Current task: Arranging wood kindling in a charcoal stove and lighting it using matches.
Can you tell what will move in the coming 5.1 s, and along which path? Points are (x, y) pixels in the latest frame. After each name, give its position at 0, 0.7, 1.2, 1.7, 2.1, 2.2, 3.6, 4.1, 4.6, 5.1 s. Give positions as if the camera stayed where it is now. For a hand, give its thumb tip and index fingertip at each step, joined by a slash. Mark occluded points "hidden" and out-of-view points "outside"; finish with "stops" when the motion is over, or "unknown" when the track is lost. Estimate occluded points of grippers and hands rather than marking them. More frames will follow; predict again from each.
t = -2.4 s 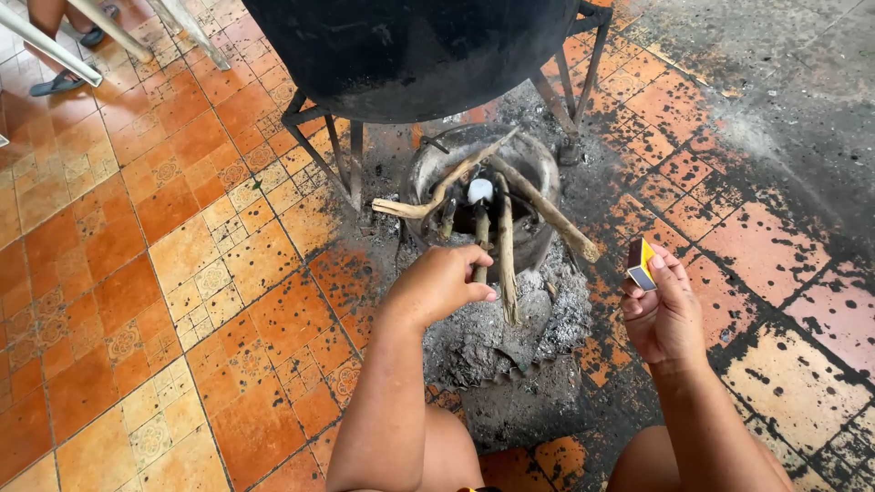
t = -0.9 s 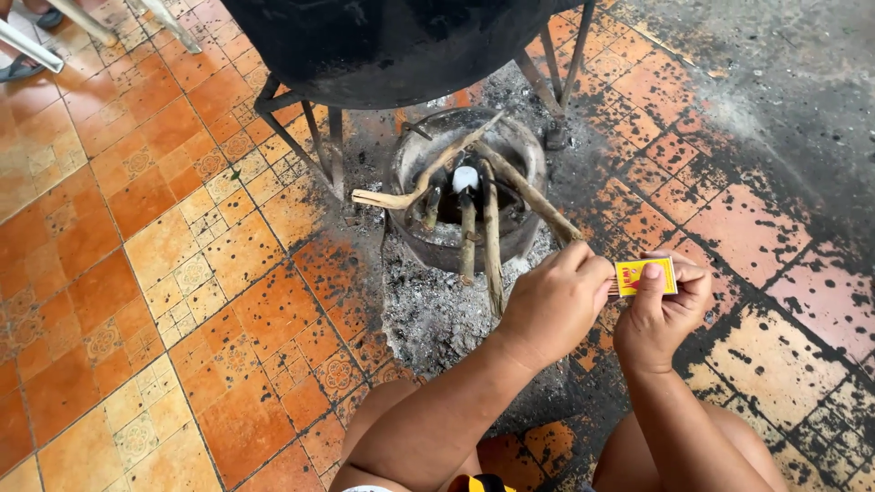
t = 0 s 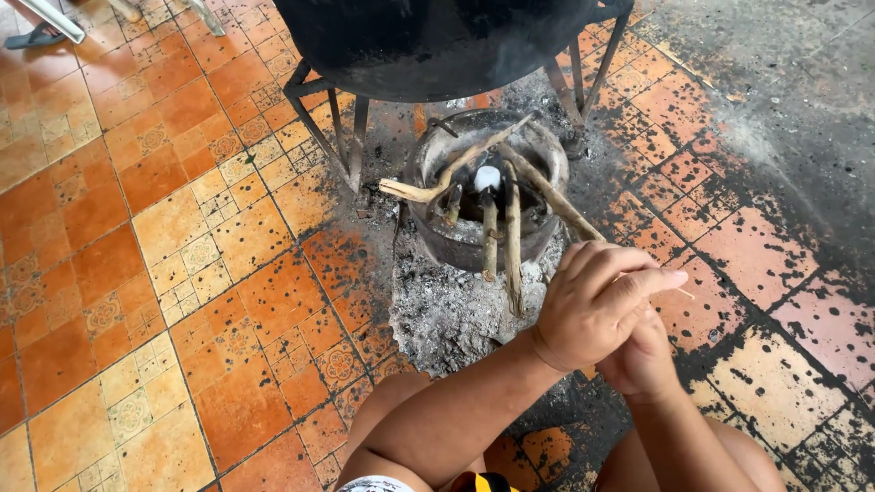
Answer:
yellow and purple matchbox: hidden (656, 264) (615, 271) (644, 271) (666, 266) (673, 267) (687, 267) (684, 267) stops
wooden matchstick: (684, 291) hidden hidden (526, 186) (477, 182) (483, 189) hidden hidden hidden hidden
left hand: (648, 283)/(682, 269) (610, 249)/(622, 224) (590, 248)/(609, 234) (513, 196)/(522, 191) (471, 198)/(473, 194) (473, 199)/(471, 198) (462, 206)/(458, 200) (456, 204)/(453, 202) stops
right hand: (618, 301)/(618, 277) (683, 272)/(643, 241) (628, 295)/(623, 257) (655, 290)/(651, 254) (676, 284)/(672, 253) (683, 286)/(680, 255) (700, 284)/(692, 258) stops

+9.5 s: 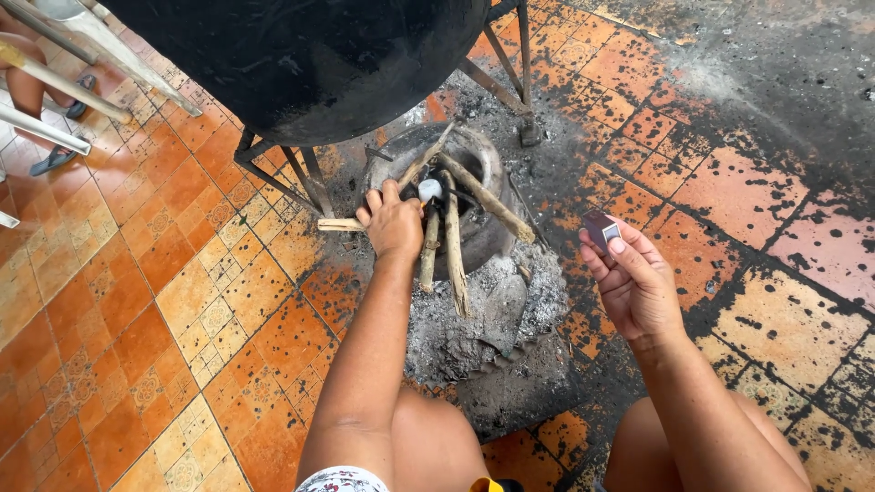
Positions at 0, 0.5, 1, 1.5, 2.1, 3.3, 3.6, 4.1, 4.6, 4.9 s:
yellow and purple matchbox: (600, 230) (599, 231) (598, 230) (597, 230) (598, 229) (599, 229) (600, 228) (599, 241) (592, 250) (586, 251)
left hand: (419, 214)/(417, 215) (421, 213)/(418, 214) (418, 213)/(416, 215) (419, 213)/(418, 215) (418, 215)/(416, 217) (421, 218)/(422, 215) (396, 192)/(393, 181) (335, 212)/(336, 204) (424, 257)/(436, 300) (433, 256)/(443, 289)
right hand: (614, 243)/(607, 220) (614, 244)/(606, 221) (611, 243)/(604, 221) (612, 244)/(604, 222) (611, 242)/(604, 221) (612, 242)/(605, 219) (613, 237)/(607, 215) (615, 244)/(598, 217) (610, 244)/(590, 226) (601, 246)/(585, 224)

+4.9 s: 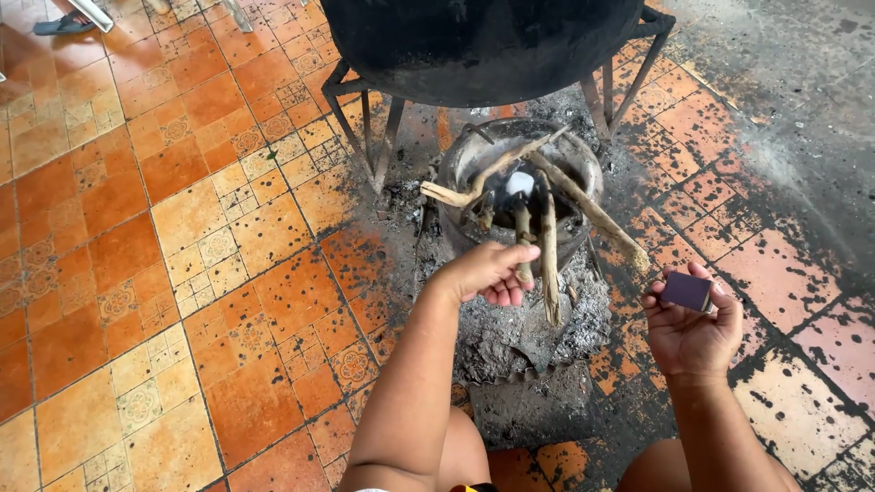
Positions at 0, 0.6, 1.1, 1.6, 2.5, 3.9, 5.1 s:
yellow and purple matchbox: (686, 292) (673, 294) (607, 324) (657, 315) (642, 248) (650, 249) (721, 221)
short straight wooden stick: (524, 243) (490, 238) (490, 240) (486, 243) (497, 240) stops
long pale stick with splintered end: (550, 256) (550, 256) (553, 254) (584, 253) (614, 257) stops
wooden matchstick: hidden hidden hidden hidden hidden (675, 180) (537, 196)
left hand: (534, 253)/(529, 289) (493, 244)/(491, 276) (490, 251)/(486, 275) (489, 252)/(486, 275) (614, 254)/(625, 228) (658, 196)/(679, 171) (526, 197)/(529, 200)
right hand: (710, 292)/(691, 266) (697, 293)/(672, 269) (622, 303)/(596, 308) (672, 291)/(643, 300) (675, 223)/(664, 218) (645, 245)/(651, 220) (737, 229)/(727, 202)

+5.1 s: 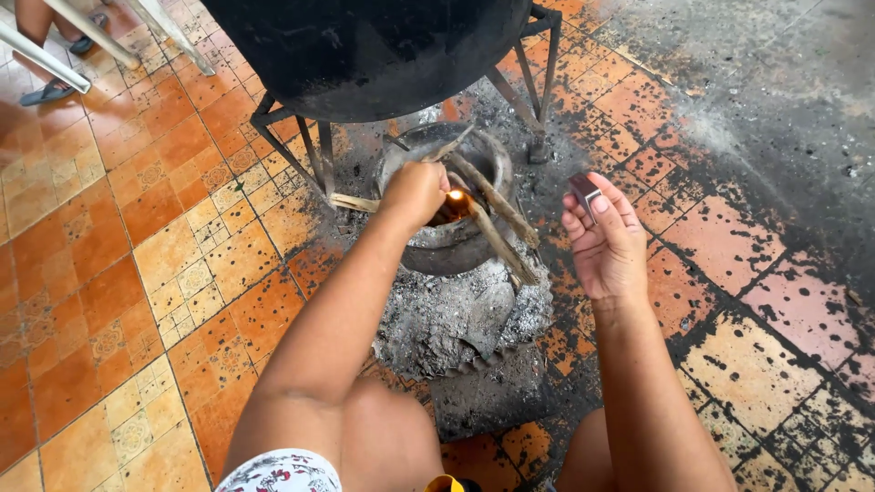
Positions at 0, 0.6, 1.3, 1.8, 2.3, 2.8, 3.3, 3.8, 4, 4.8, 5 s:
yellow and purple matchbox: (587, 194) (611, 192) (610, 192) (610, 192) (611, 193) (610, 193) (624, 197) (630, 199) (608, 203) (560, 264) (557, 272)
left hand: (441, 195)/(445, 198) (425, 198)/(426, 200) (433, 204)/(434, 201) (433, 202)/(434, 199) (434, 199)/(434, 198) (433, 198)/(433, 196) (425, 184)/(427, 185) (398, 229)/(398, 235) (412, 253)/(401, 244) (400, 260)/(411, 237) (401, 260)/(411, 236)
right hand: (596, 200)/(592, 176) (623, 197)/(618, 174) (623, 198)/(617, 176) (624, 198)/(618, 176) (623, 199)/(619, 176) (622, 198)/(617, 177) (642, 194)/(631, 172) (651, 196)/(631, 173) (624, 199)/(611, 180) (531, 282)/(541, 267) (541, 294)/(538, 266)

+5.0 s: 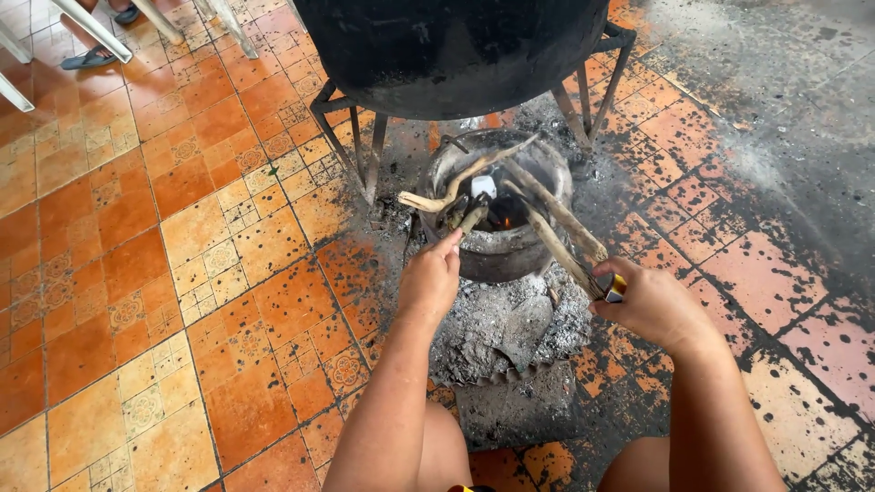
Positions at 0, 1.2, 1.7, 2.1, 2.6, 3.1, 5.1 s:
yellow and purple matchbox: (615, 287) (550, 297) (555, 293) (575, 278) (609, 246) (605, 265) hidden
long pale stick with splintered end: (554, 243) (517, 244) (518, 246) stops
left hand: (458, 258)/(468, 235) (457, 259)/(466, 235) (468, 265)/(472, 238) (481, 262)/(471, 239) (464, 237)/(461, 232) (571, 283)/(576, 274) unknown
right hand: (597, 308)/(595, 279) (536, 315)/(528, 274) (535, 309)/(534, 269) (567, 273)/(553, 242) (606, 245)/(632, 230) (661, 237)/(624, 248) unknown

